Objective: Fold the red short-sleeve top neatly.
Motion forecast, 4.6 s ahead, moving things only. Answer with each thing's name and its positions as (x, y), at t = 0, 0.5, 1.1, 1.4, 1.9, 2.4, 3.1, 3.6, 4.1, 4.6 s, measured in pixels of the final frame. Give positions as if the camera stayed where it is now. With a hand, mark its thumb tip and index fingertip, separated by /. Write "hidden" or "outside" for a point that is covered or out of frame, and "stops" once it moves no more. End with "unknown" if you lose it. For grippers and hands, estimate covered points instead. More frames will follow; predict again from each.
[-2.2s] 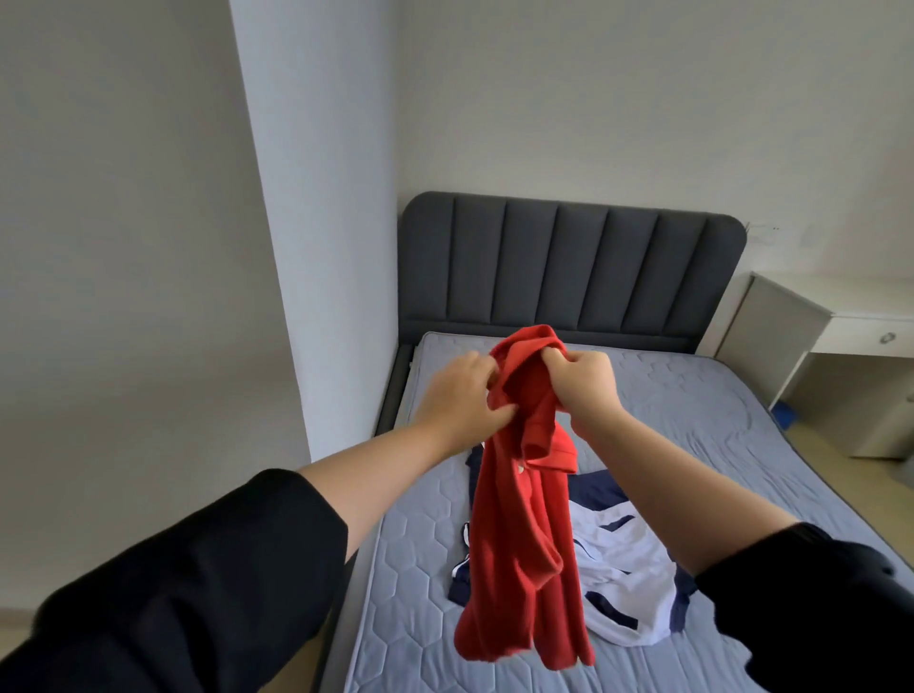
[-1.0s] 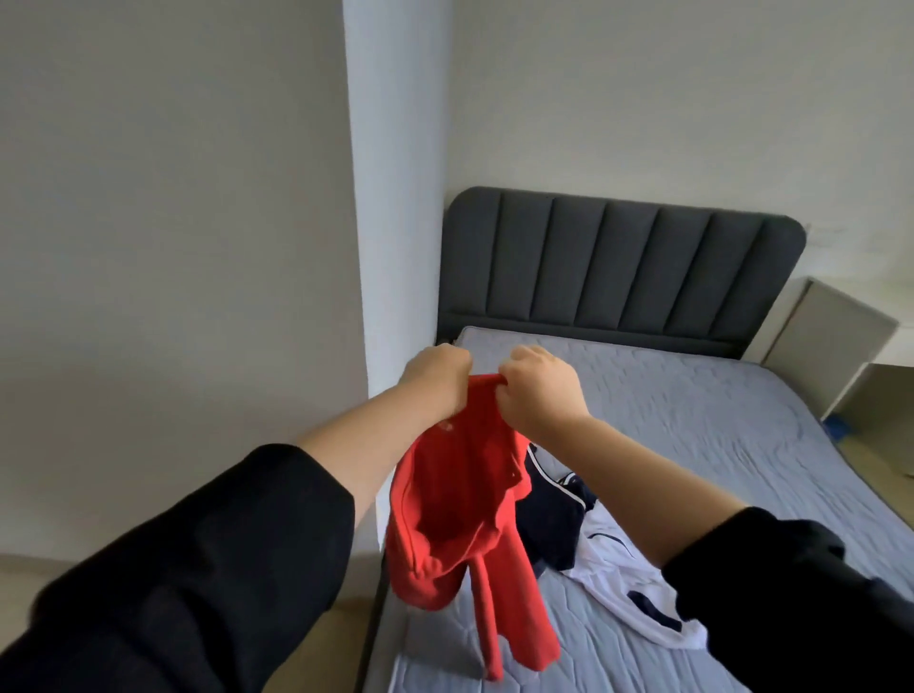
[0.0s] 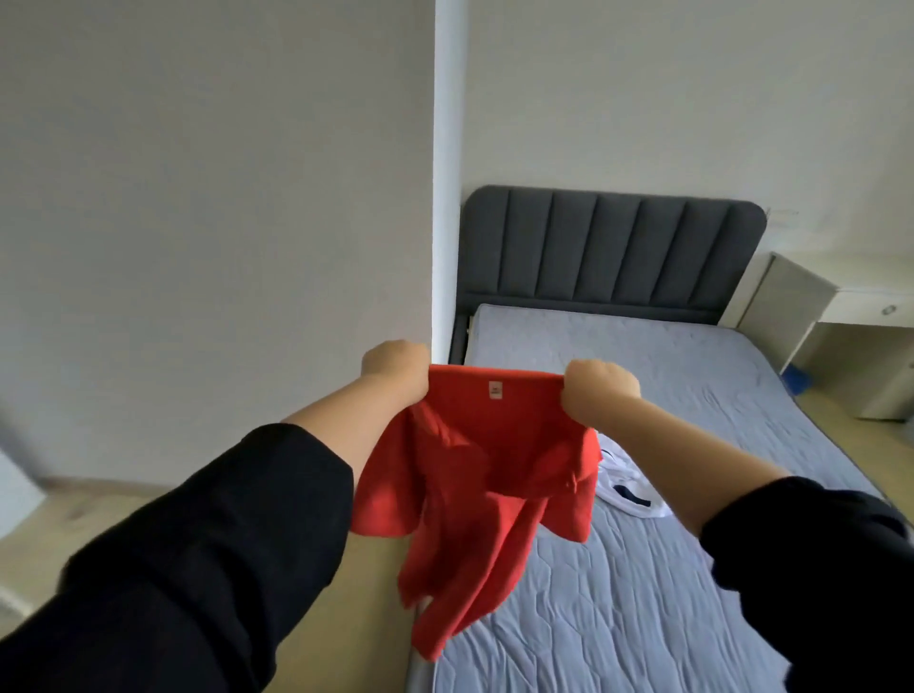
red short-sleeve polo shirt: (478, 486) (517, 536) (490, 573) (505, 669) outside outside outside outside outside outside
left hand: (404, 372)/(411, 373) (447, 406)/(450, 397) (421, 440)/(415, 440) (460, 526)/(458, 531) (530, 649)/(517, 653) (526, 649)/(521, 652) (495, 662)/(482, 631) (452, 655)/(452, 646) outside outside
right hand: (584, 386)/(576, 392) (614, 415)/(608, 424) (611, 468)/(620, 475) (651, 554)/(669, 558) (681, 679)/(689, 683) (608, 666)/(614, 670) outside/(573, 672) outside outside outside

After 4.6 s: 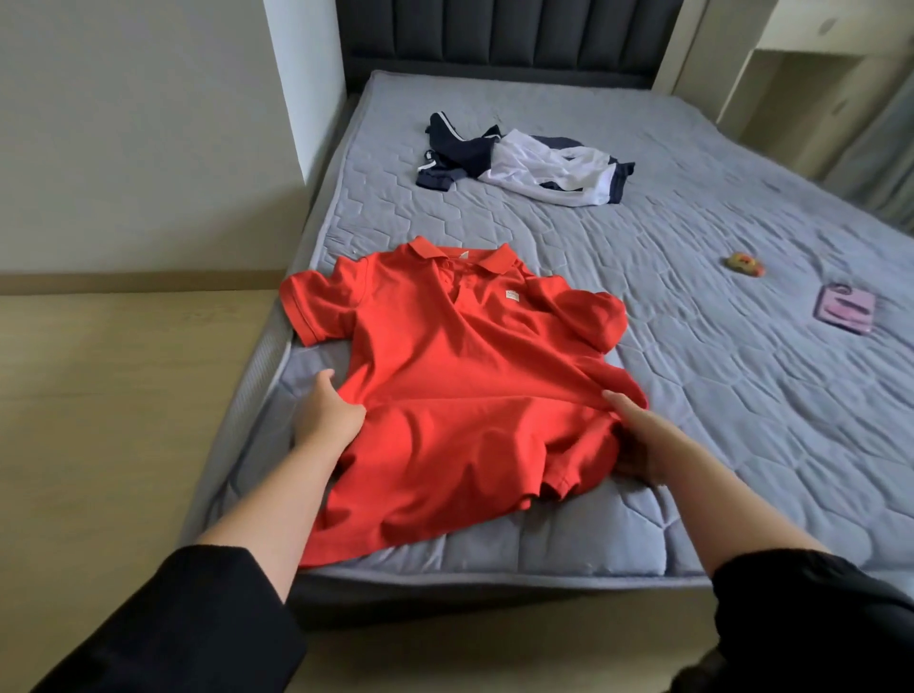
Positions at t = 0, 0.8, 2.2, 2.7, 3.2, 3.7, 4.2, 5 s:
red short-sleeve polo shirt: (460, 386) (462, 370) (472, 329) (473, 342) (456, 350) (462, 347) (471, 352) (476, 359)
left hand: (356, 407)/(328, 374) (397, 272)/(406, 260) (443, 265)/(430, 242) (458, 302)/(440, 280) (494, 395)/(484, 368) (519, 408)/(513, 391) (539, 443)/(554, 442) (547, 485)/(564, 482)
right hand: (591, 406)/(599, 424) (506, 273)/(505, 264) (481, 264)/(500, 250) (489, 301)/(504, 288) (522, 395)/(536, 373) (566, 436)/(556, 426) (621, 404)/(644, 419) (681, 452)/(678, 414)

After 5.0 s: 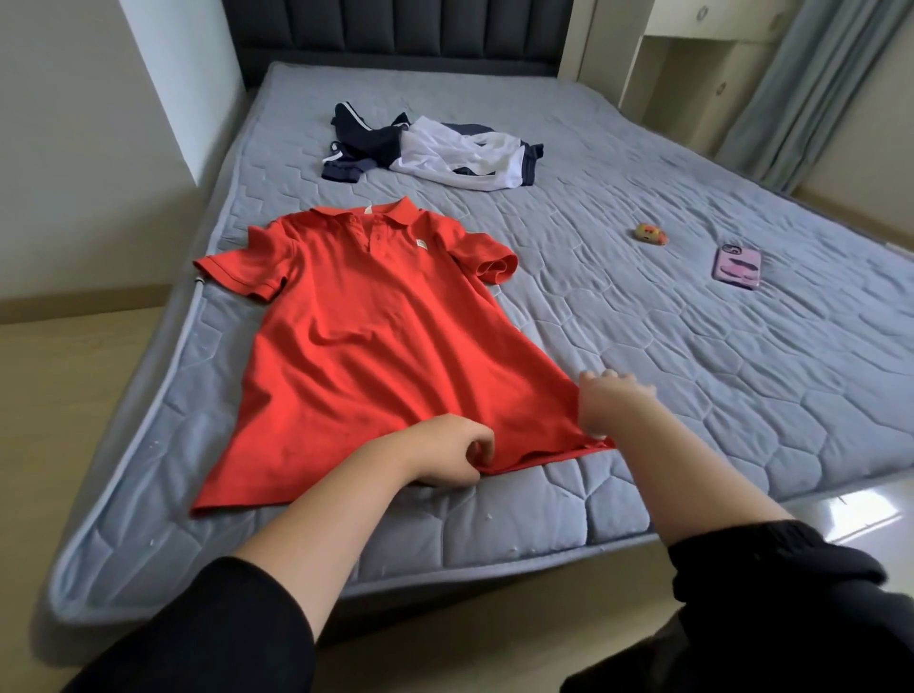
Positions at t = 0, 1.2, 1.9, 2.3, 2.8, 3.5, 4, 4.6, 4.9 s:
red short-sleeve polo shirt: (388, 350) (387, 351) (407, 350) (400, 360) (392, 336) (391, 342) (400, 342) (404, 335) (405, 332)
left hand: (471, 470)/(489, 465) (221, 427)/(192, 465) (393, 334)/(378, 298) (439, 314)/(425, 281) (448, 319)/(460, 287) (410, 296)/(399, 269) (432, 308)/(431, 274) (429, 296)/(420, 265) (397, 266)/(380, 246)
right hand: (599, 417)/(595, 381) (342, 436)/(351, 395) (457, 289)/(462, 292) (473, 254)/(479, 278) (530, 229)/(528, 234) (454, 264)/(462, 241) (503, 257)/(535, 244) (458, 268)/(459, 258) (458, 271)/(462, 274)

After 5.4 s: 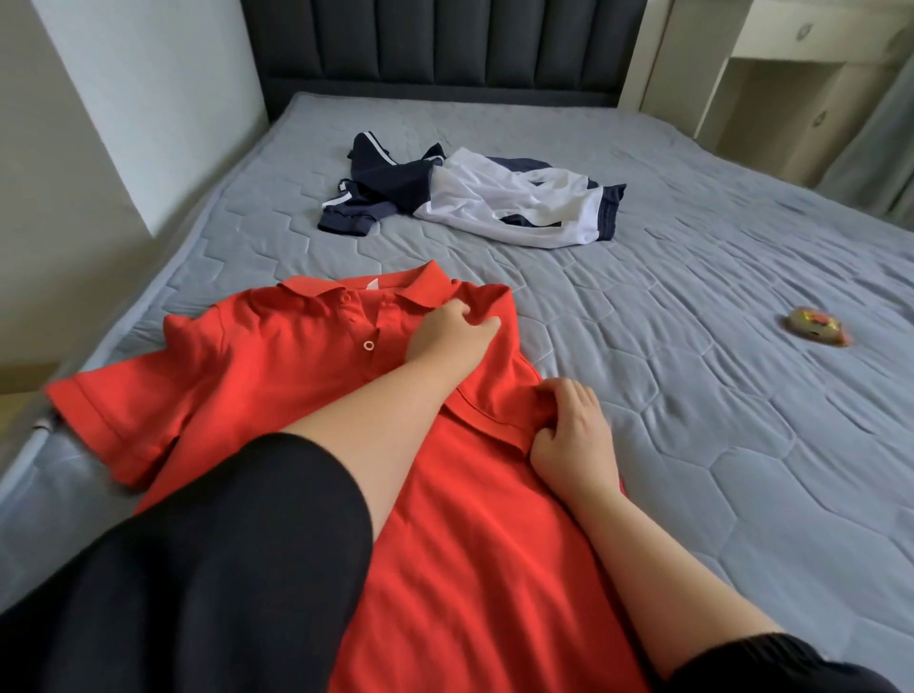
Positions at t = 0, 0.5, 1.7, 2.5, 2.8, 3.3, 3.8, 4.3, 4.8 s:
red short-sleeve polo shirt: (421, 500) (422, 499) (400, 531) (364, 555) (372, 531) (367, 518) (336, 534) (342, 533) (341, 520)
left hand: (491, 317)/(466, 312) (430, 329)/(417, 326) (332, 492)/(314, 423) (131, 411)/(136, 427) (120, 398)/(133, 369) (101, 281)/(80, 221) (193, 453)/(168, 388) (141, 439)/(162, 441) (181, 434)/(156, 390)
right hand: (556, 438)/(539, 393) (560, 413)/(546, 399) (479, 436)/(504, 393) (261, 493)/(301, 438) (268, 484)/(284, 420) (273, 475)/(283, 412) (315, 403)/(341, 373) (307, 428)/(328, 400) (331, 389)/(346, 396)

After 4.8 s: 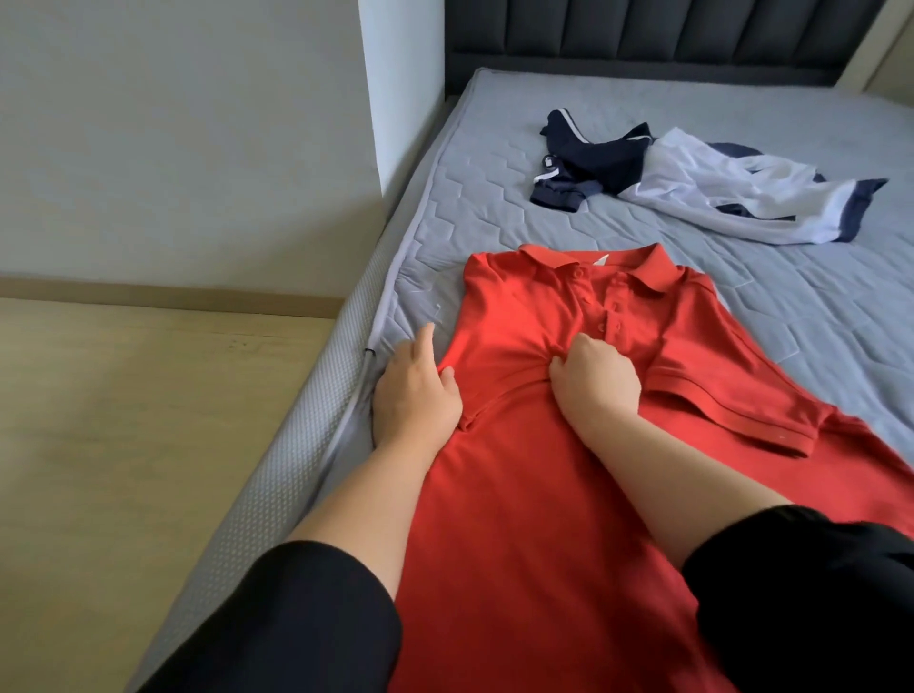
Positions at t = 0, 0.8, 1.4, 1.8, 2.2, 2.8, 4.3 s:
red short-sleeve polo shirt: (571, 472) (611, 461) (607, 455) (586, 440) (594, 438) (625, 481) (664, 563)
left hand: (445, 367)/(429, 326) (575, 374)/(544, 325) (571, 372)/(566, 314) (570, 375)/(567, 320) (570, 374)/(567, 323) (507, 299)/(529, 327) (484, 353)/(481, 302)
right hand: (568, 352)/(579, 361) (652, 381)/(688, 358) (676, 294)/(680, 300) (600, 260)/(589, 243) (606, 267)/(600, 245) (659, 331)/(654, 325) (823, 411)/(815, 438)

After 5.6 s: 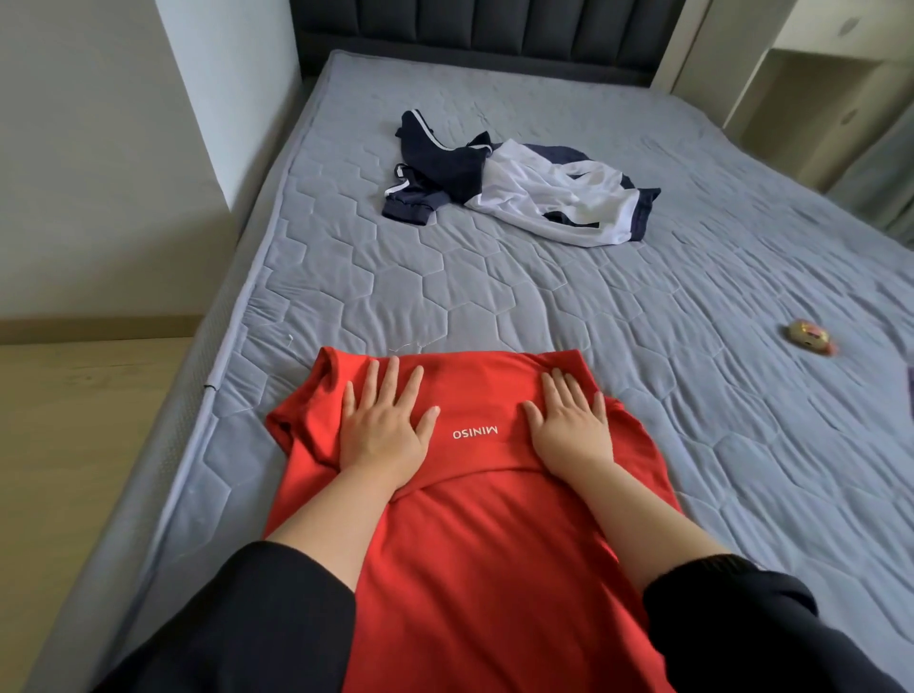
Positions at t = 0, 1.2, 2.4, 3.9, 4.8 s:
red short-sleeve polo shirt: (486, 514) (474, 513) (470, 560) (475, 568) (482, 573)
left hand: (431, 404)/(414, 361) (371, 388)/(354, 346) (290, 444)/(302, 416) (359, 420)/(334, 428) (375, 465)/(359, 418)
right hand: (527, 399)/(548, 369) (556, 374)/(577, 350) (595, 394)/(605, 384) (588, 380)/(598, 399) (567, 448)/(536, 383)

